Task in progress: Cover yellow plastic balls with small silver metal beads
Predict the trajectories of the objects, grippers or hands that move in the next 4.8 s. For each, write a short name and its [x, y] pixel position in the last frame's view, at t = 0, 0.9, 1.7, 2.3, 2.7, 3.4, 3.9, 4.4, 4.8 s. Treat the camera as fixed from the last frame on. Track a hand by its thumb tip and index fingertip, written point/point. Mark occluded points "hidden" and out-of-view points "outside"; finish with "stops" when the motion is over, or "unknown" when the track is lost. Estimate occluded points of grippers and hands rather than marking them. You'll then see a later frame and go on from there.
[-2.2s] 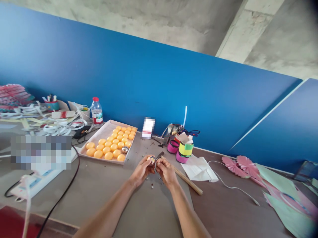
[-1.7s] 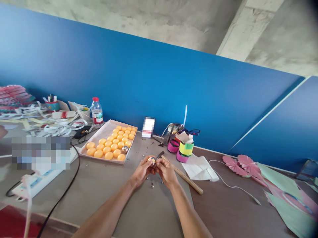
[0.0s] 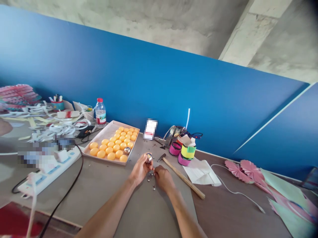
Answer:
yellow ball partly covered with silver beads: [149, 158] [151, 160] [154, 163] [154, 164] [152, 160] [150, 158] [150, 157] [148, 157] [151, 159]
left hand: [147, 155]/[151, 154] [150, 156]/[155, 156] [155, 162]/[158, 161] [157, 164]/[158, 163] [151, 158]/[156, 158] [146, 154]/[152, 153] [148, 156]/[150, 151] [148, 156]/[149, 152] [150, 157]/[152, 153]
right hand: [157, 173]/[154, 174] [160, 163]/[161, 165] [158, 165]/[158, 167] [157, 165]/[160, 167] [159, 165]/[158, 164] [153, 172]/[151, 173] [151, 175]/[149, 172] [155, 171]/[153, 173] [158, 165]/[158, 167]

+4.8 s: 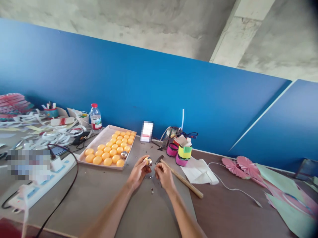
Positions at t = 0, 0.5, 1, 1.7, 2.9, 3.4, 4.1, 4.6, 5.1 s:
yellow ball partly covered with silver beads: [148, 162] [151, 165] [152, 166] [148, 161] [152, 166] [153, 167] [150, 162] [145, 161] [142, 162]
hammer with wooden handle: [181, 178] [181, 178] [181, 178] [181, 178] [181, 178] [181, 178] [181, 178] [181, 177] [167, 171]
left hand: [147, 160]/[149, 157] [151, 164]/[154, 159] [152, 165]/[156, 161] [147, 160]/[150, 156] [153, 165]/[155, 161] [154, 167]/[157, 163] [149, 162]/[150, 156] [144, 159]/[145, 156] [140, 156]/[143, 156]
right hand: [156, 168]/[156, 170] [158, 166]/[158, 166] [156, 167]/[158, 168] [156, 173]/[152, 171] [157, 166]/[157, 168] [156, 168]/[159, 169] [172, 166]/[170, 163] [172, 167]/[170, 164] [163, 167]/[159, 164]

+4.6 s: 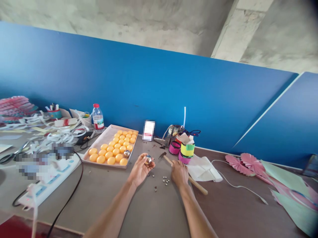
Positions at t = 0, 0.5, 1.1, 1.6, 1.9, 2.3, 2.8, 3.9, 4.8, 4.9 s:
yellow ball partly covered with silver beads: [148, 159] [144, 160] [143, 161] stops
hammer with wooden handle: [184, 175] [170, 169] [169, 170] [170, 172] [171, 171] [171, 172] [174, 170] [172, 171] [171, 169] [171, 172]
left hand: [147, 157]/[147, 155] [142, 154]/[146, 154] stops
right hand: [175, 165]/[173, 162] [166, 165]/[162, 162] [162, 167]/[158, 163] stops

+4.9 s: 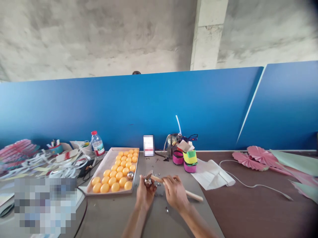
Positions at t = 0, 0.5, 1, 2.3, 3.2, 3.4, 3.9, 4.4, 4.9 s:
yellow ball partly covered with silver beads: [148, 182] [147, 180] [148, 180] [148, 181] [146, 180] [146, 179] [145, 178] [149, 176] [148, 175]

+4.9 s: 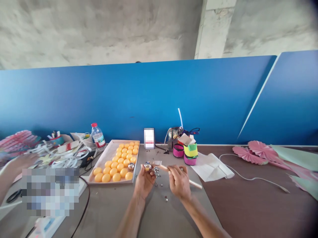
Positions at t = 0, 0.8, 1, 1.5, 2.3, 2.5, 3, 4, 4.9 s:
hammer with wooden handle: [178, 175] [178, 175] [178, 175] [177, 175] [175, 174] [177, 176] [177, 175] [176, 177] [184, 172]
left hand: [144, 163]/[149, 166] [145, 164]/[147, 162] [146, 165]/[147, 163] [145, 164]/[147, 165] [145, 164]/[147, 161] [145, 164]/[147, 161] [143, 163]/[148, 165] [147, 164]/[149, 167] [142, 163]/[144, 160]
right hand: [170, 172]/[165, 169] [171, 171]/[167, 168] [172, 171]/[167, 168] [171, 172]/[166, 169] [170, 173]/[165, 170] [169, 173]/[164, 170] [171, 172]/[166, 169] [170, 172]/[165, 171] [176, 166]/[173, 162]

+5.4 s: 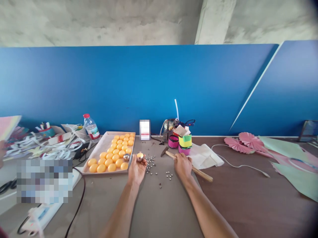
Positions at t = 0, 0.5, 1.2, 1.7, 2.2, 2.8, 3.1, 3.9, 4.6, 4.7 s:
yellow ball partly covered with silver beads: [140, 157] [145, 157] [148, 159] [151, 160] [155, 161] [155, 160] [155, 160] [155, 162] [151, 158] [151, 157]
left hand: [137, 154]/[141, 153] [141, 155]/[144, 151] [144, 156]/[147, 152] [149, 158]/[150, 153] [154, 160]/[155, 157] [155, 161]/[155, 157] [156, 162]/[155, 158] [157, 163]/[155, 158] [151, 158]/[150, 154] [151, 158]/[150, 154]
right hand: [177, 157]/[175, 157] [163, 171]/[164, 168] [165, 166]/[163, 167] [160, 161]/[159, 160] [159, 162]/[158, 163] [159, 163]/[158, 165] [159, 164]/[159, 165] [158, 162]/[161, 165] [157, 174]/[156, 174] [157, 174]/[157, 175]

